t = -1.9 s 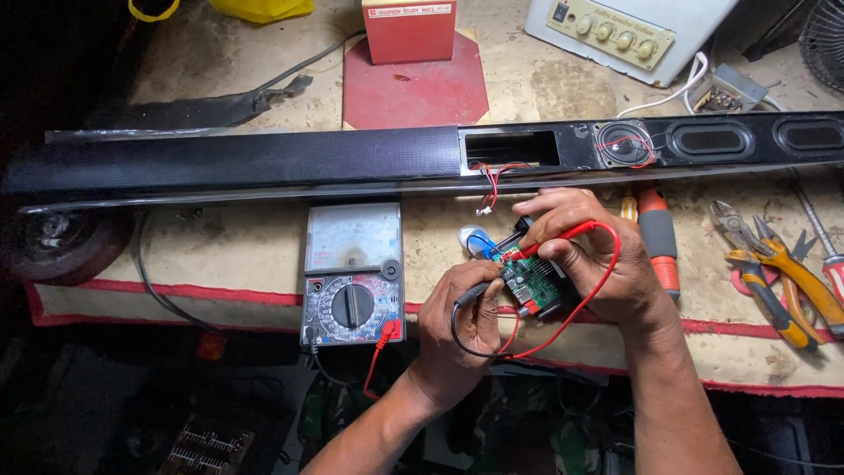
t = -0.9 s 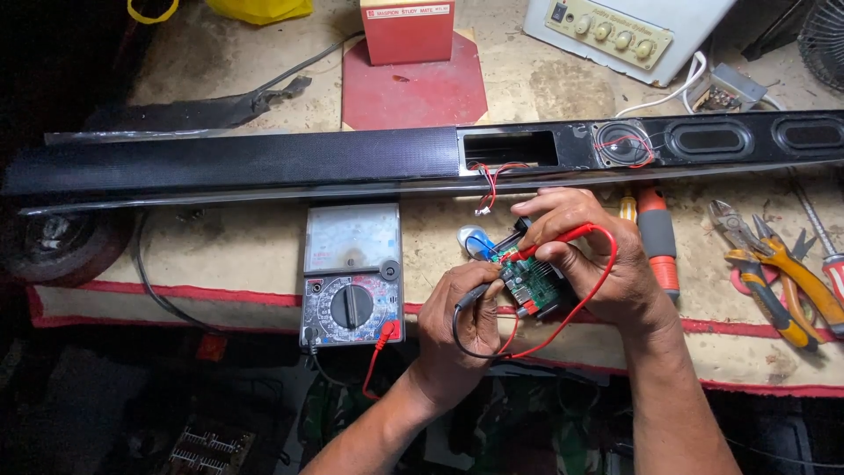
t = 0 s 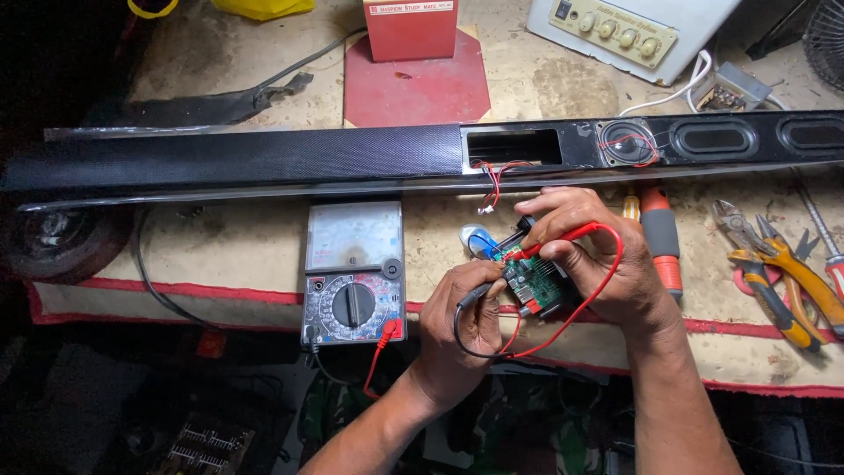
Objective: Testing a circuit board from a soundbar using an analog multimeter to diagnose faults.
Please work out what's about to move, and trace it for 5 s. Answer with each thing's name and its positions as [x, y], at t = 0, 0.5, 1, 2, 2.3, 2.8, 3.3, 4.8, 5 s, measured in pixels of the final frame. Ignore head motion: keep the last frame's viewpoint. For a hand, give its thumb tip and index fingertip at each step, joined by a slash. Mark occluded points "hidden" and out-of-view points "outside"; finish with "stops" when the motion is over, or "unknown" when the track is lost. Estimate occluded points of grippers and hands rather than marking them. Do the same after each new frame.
red multimeter probe: [555, 240] [556, 241] [556, 240] [584, 250] [670, 315] [628, 295] [643, 302] [643, 283] [642, 282]
black multimeter probe: [476, 292] [476, 294] [476, 293] [470, 293] [470, 295] [467, 300] [465, 314] [471, 329] [472, 328]
left hand: [498, 288]/[497, 274] [498, 287]/[496, 275] [499, 288]/[497, 274] [494, 288]/[492, 272] [493, 287]/[491, 273] [495, 290]/[492, 276] [494, 303]/[495, 292] [502, 316]/[505, 309] [504, 316]/[505, 308]
right hand: [546, 245]/[536, 247] [546, 244]/[537, 247] [546, 244]/[538, 248] [606, 260]/[601, 251] [651, 297]/[654, 280] [579, 291]/[594, 289] [594, 307]/[608, 302] [604, 284]/[610, 285] [603, 284]/[609, 284]

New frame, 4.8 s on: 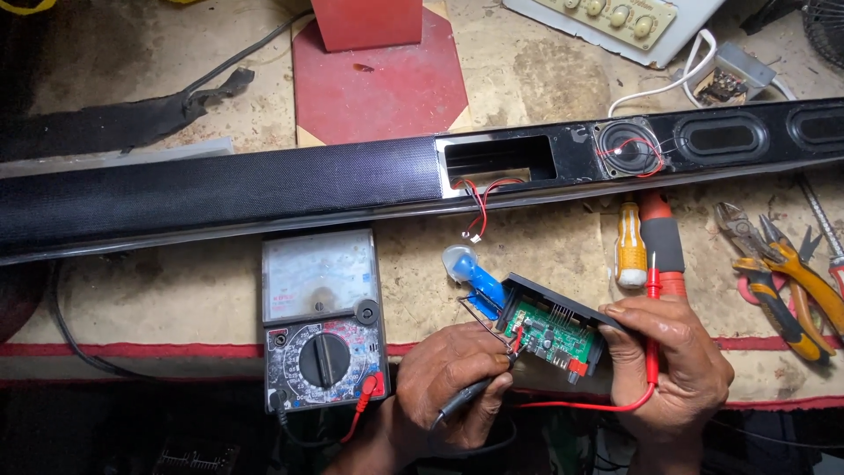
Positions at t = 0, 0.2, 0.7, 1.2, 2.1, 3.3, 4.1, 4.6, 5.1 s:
green circuit board in black housing: [554, 330] [554, 331] [552, 330] [551, 331] [550, 335] [550, 334] [552, 335] [594, 323] [583, 318]
red multimeter probe: [653, 314] [652, 313] [650, 313] [646, 319] [646, 325] [645, 325] [652, 335] [715, 293] [685, 263]
black multimeter probe: [466, 395] [466, 394] [469, 401] [475, 405] [477, 407] [468, 397] [471, 399] [471, 388] [495, 410]
left hand: [501, 377]/[503, 365] [503, 378]/[503, 365] [507, 377]/[503, 362] [510, 376]/[499, 364] [511, 376]/[501, 363] [505, 379]/[497, 363] [506, 377]/[497, 360] [503, 380]/[502, 353] [529, 387]/[516, 375]
right hand: [608, 314]/[615, 315] [607, 314]/[614, 315] [606, 317]/[614, 317] [605, 319]/[613, 321] [601, 322]/[608, 324] [601, 321]/[610, 325] [599, 342]/[614, 340] [638, 308]/[658, 296] [627, 300]/[640, 284]

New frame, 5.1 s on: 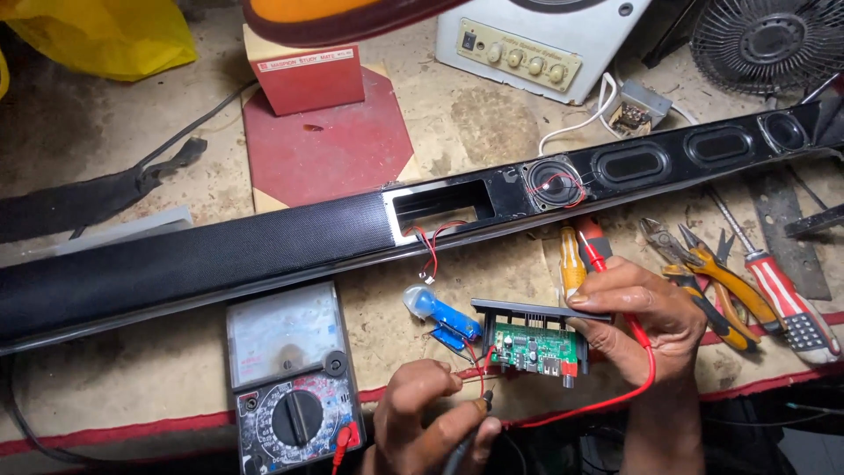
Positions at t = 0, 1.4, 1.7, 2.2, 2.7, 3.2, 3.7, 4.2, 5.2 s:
green circuit board in black housing: [535, 342] [536, 354] [536, 353] [534, 355] [532, 358] [528, 358] [525, 357] [513, 358] [518, 366]
red multimeter probe: [612, 282] [606, 288] [603, 288] [597, 288] [594, 291] [584, 290] [577, 290] [567, 285] [599, 315]
black multimeter probe: [464, 443] [480, 428] [483, 427] hidden hidden hidden hidden hidden outside
left hand: [492, 417]/[480, 405] [506, 422]/[494, 398] [506, 425]/[489, 405] [507, 428]/[490, 413] [507, 432]/[488, 422] [507, 428]/[483, 423] [510, 434]/[489, 424] [506, 443]/[495, 437] [516, 458]/[515, 448]
right hand: [570, 321]/[579, 305] [569, 320]/[574, 307] [566, 319]/[570, 306] [560, 321]/[566, 306] [553, 317]/[555, 299] [542, 315]/[542, 301] [538, 314]/[537, 300] [531, 306]/[530, 311] [554, 328]/[537, 321]

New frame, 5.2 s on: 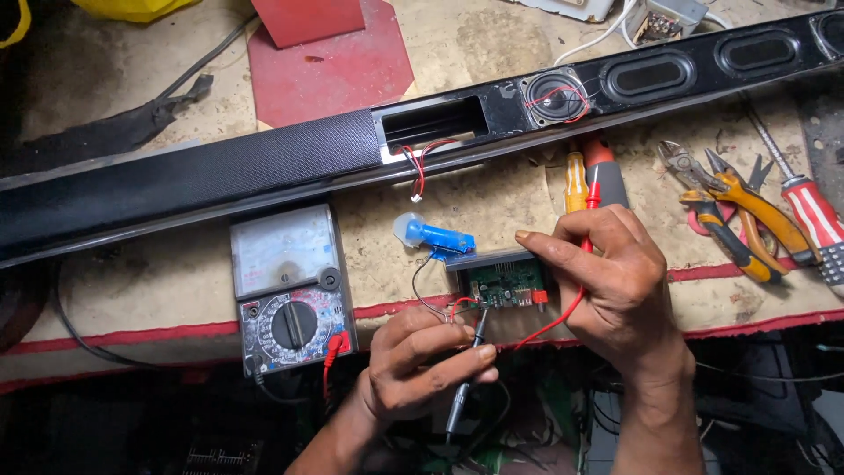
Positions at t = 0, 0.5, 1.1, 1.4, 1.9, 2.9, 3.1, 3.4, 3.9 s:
green circuit board in black housing: [501, 280] [486, 286] [491, 295] [490, 293] [491, 289] stops
red multimeter probe: [589, 230] [570, 243] [608, 259] [586, 266] [622, 304] [506, 343] stops
black multimeter probe: [466, 383] [452, 374] [435, 372] [433, 372] [430, 370] [446, 371] stops
left hand: [494, 365]/[491, 353] [479, 354]/[472, 341] [466, 352]/[456, 336] [465, 351]/[454, 334] [462, 344]/[446, 328] [474, 347]/[461, 334] stops
right hand: [543, 245]/[523, 236] [536, 249]/[514, 230] [543, 279]/[546, 262] [542, 286]/[534, 276] [559, 301]/[573, 301] [489, 353]/[500, 339] [488, 349]/[499, 337] [489, 346]/[502, 338] [483, 343]/[497, 336]

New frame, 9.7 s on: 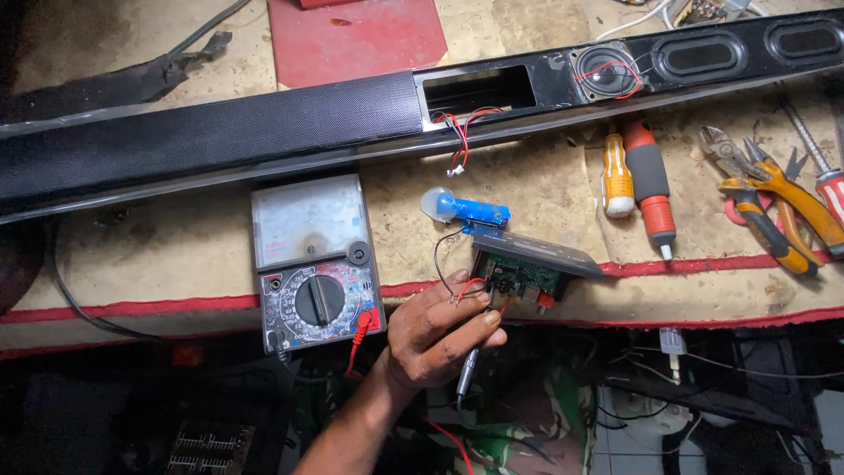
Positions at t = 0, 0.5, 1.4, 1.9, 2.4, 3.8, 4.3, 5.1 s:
green circuit board in black housing: [530, 267] [525, 268] [539, 231] [536, 233] [542, 229] stops
black multimeter probe: [471, 360] [466, 360] [458, 345] [475, 352] [454, 349] [195, 262] [169, 197] [162, 115]
long black soundbar: [400, 108] [400, 108] [400, 108] [400, 108] [400, 108] [400, 108] [402, 110] [401, 56]
left hand: [503, 331]/[498, 322] [499, 330]/[488, 315] [496, 335]/[498, 315] [491, 333]/[519, 309] [437, 321]/[449, 304] [205, 211]/[152, 170] [180, 213]/[160, 107] [173, 131]/[146, 14]

